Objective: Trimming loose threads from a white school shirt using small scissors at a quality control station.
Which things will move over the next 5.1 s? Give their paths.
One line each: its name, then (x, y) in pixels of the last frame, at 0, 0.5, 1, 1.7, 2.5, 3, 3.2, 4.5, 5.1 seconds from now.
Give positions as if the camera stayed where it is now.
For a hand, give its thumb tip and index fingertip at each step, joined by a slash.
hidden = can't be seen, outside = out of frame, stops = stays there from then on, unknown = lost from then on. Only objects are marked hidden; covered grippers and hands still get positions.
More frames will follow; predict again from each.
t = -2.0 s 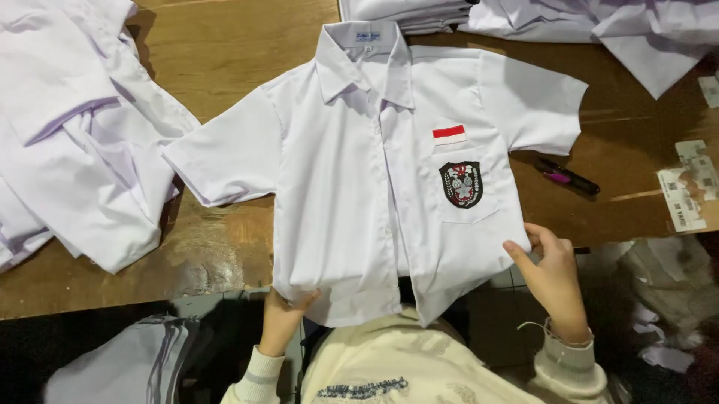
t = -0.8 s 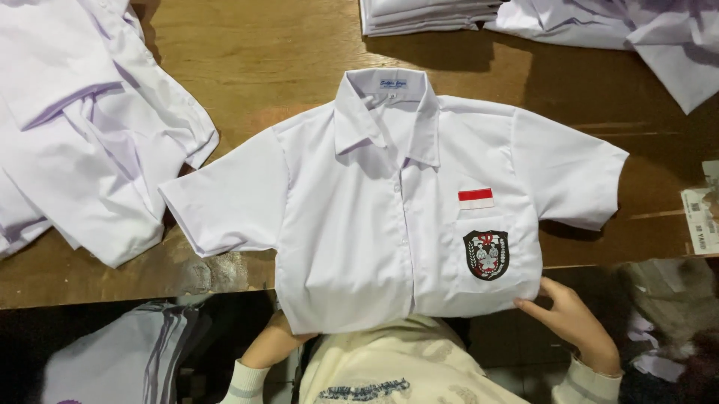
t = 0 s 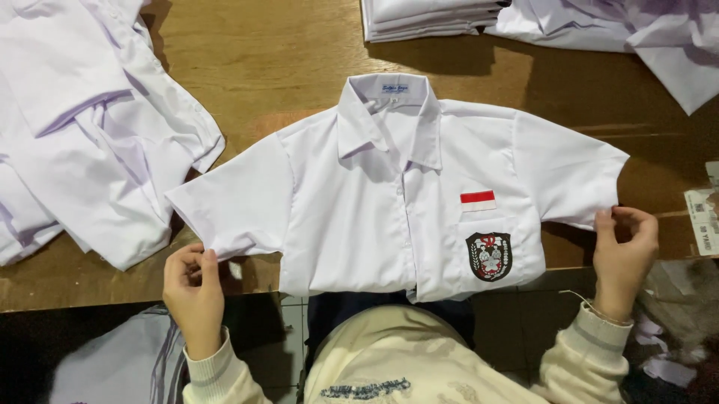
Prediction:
purple and black thread snips: hidden hidden hidden hidden (491, 123) (439, 104) (438, 105) (440, 104) (430, 103)
left hand: (206, 252)/(208, 266) (216, 244)/(192, 243) (225, 244)/(183, 230) (214, 242)/(178, 231) (212, 236)/(172, 220) (202, 237)/(166, 224) (207, 243)/(176, 232) (223, 240)/(221, 216) (385, 117)/(363, 91)
right hand: (605, 211)/(618, 212) (609, 218)/(624, 197) (595, 207)/(604, 180) (608, 213)/(609, 205) (476, 132)/(481, 103) (428, 110)/(439, 93) (427, 110)/(437, 94) (428, 111)/(439, 97) (417, 133)/(429, 102)

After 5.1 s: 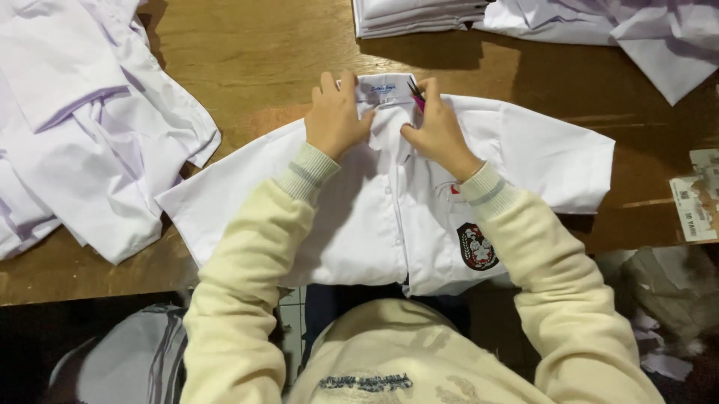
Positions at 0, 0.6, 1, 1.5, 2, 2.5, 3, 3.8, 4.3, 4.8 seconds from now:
white school shirt with flag and badge: (399, 200) (392, 191) (397, 193) (404, 190) stops
purple and black thread snips: (418, 97) (469, 85) (467, 87) (469, 85) (470, 85) (470, 86) (469, 86) (474, 86) (468, 83) (436, 106)
left hand: (374, 111)/(352, 86) (310, 108)/(336, 88) (408, 88)/(416, 65) (418, 82)/(391, 87) (408, 81)/(410, 74) (425, 103)/(415, 101) (422, 94)/(415, 93) (423, 102)/(416, 99) (424, 91)/(418, 89) (427, 88)/(420, 84)
right hand: (405, 126)/(416, 95) (450, 102)/(461, 92) (449, 97)/(457, 89) (455, 95)/(457, 98) (448, 96)/(465, 93) (447, 95)/(465, 94) (449, 93)/(463, 94) (455, 88)/(464, 88) (448, 82)/(456, 84) (416, 109)/(425, 108)

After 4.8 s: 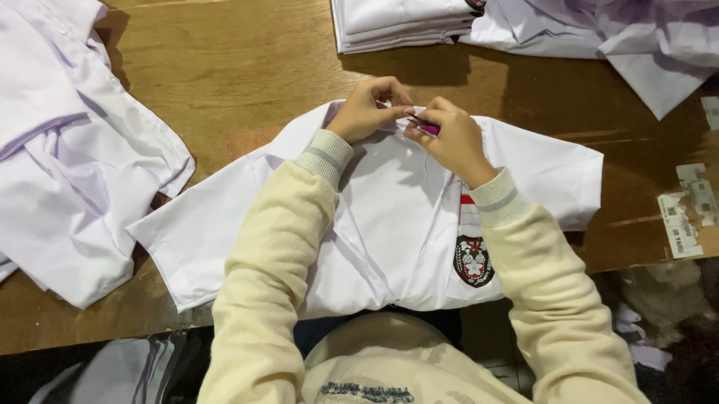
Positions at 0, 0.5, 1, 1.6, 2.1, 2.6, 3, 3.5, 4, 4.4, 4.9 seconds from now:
purple and black thread snips: (426, 126) (440, 115) (460, 98) (441, 112) (452, 101) (475, 87) (474, 93) (450, 94) (436, 111) (454, 98) (436, 96)
left hand: (416, 110)/(409, 106) (419, 138)/(415, 117) (415, 118)/(410, 117) (419, 109)/(412, 108) (419, 116)/(420, 108) (419, 110)/(413, 110) (407, 82)/(401, 84) (389, 63)/(385, 67) (408, 90)/(403, 89) (403, 129)/(400, 118) (403, 106)/(403, 103)
right hand: (405, 130)/(414, 127) (420, 114)/(424, 110) (431, 102)/(440, 91) (414, 128)/(420, 114) (431, 107)/(435, 92) (450, 91)/(451, 80) (482, 70)/(465, 67) (437, 100)/(441, 80) (415, 123)/(423, 104) (432, 105)/(435, 92) (435, 102)/(426, 91)

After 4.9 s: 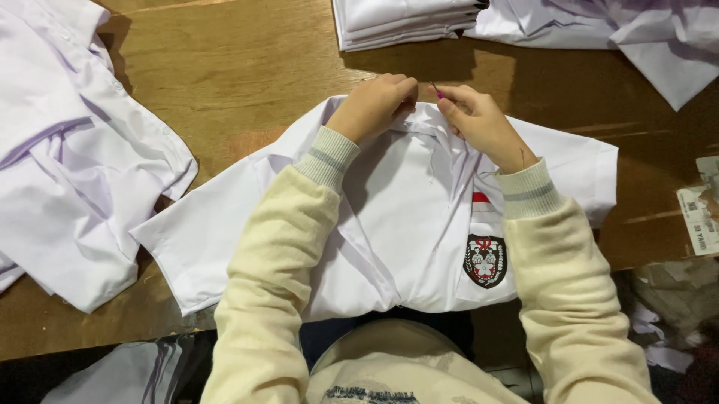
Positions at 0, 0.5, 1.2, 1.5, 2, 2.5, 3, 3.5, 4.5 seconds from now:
purple and black thread snips: (440, 95) (442, 121) (433, 128) (434, 128) (434, 127) (435, 128) (436, 129) (449, 127) (448, 134)
left hand: (406, 107)/(406, 103) (406, 106)/(406, 101) (406, 106)/(406, 102) (408, 107)/(406, 102) (409, 106)/(407, 103) (406, 111)/(406, 104) (408, 107)/(407, 103) (406, 108)/(411, 94) (419, 133)/(416, 126)
right hand: (439, 102)/(430, 90) (424, 131)/(432, 113) (420, 135)/(426, 126) (421, 134)/(427, 126) (421, 132)/(427, 128) (423, 131)/(428, 130) (424, 131)/(428, 131) (440, 137)/(440, 119) (444, 152)/(439, 131)

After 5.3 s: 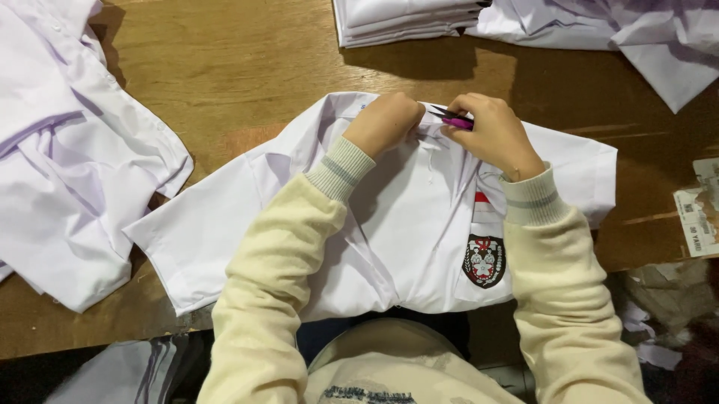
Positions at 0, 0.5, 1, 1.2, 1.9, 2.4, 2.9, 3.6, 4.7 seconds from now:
purple and black thread snips: (454, 119) (459, 108) (462, 105) (461, 104) (455, 130) (450, 130) (451, 130) (471, 101) (496, 85)
left hand: (408, 136)/(407, 130) (416, 135)/(417, 127) (427, 133)/(421, 130) (426, 134)/(424, 127) (425, 128)/(420, 123) (423, 126)/(420, 121) (420, 126)/(422, 120) (295, 316)/(308, 326) (227, 319)/(223, 321)
right hand: (448, 134)/(447, 117) (450, 117)/(450, 105) (450, 113)/(452, 103) (450, 116)/(451, 104) (451, 143)/(449, 121) (445, 143)/(443, 126) (444, 141)/(442, 126) (454, 107)/(464, 93) (481, 85)/(488, 88)

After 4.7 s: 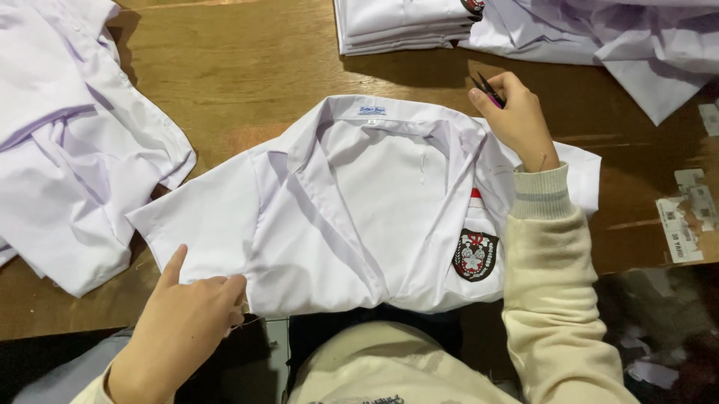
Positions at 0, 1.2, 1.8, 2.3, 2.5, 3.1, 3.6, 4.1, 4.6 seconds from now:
purple and black thread snips: (489, 92) (502, 90) (508, 87) (515, 88) (515, 88) (498, 92) (499, 106) (500, 120) (499, 122)
left hand: (224, 307)/(220, 309) (418, 133)/(429, 117) (407, 133)/(422, 110) (410, 124)/(420, 115) (438, 116)/(443, 108) (469, 131)/(473, 119) (461, 124)/(465, 109) (450, 127)/(469, 110) (451, 130)/(471, 113)
right hand: (474, 91)/(481, 95) (470, 104)/(491, 90) (477, 96)/(500, 92) (490, 94)/(509, 87) (492, 89)/(505, 85) (471, 90)/(490, 87) (500, 100)/(502, 93) (483, 133)/(488, 118) (479, 130)/(487, 119)

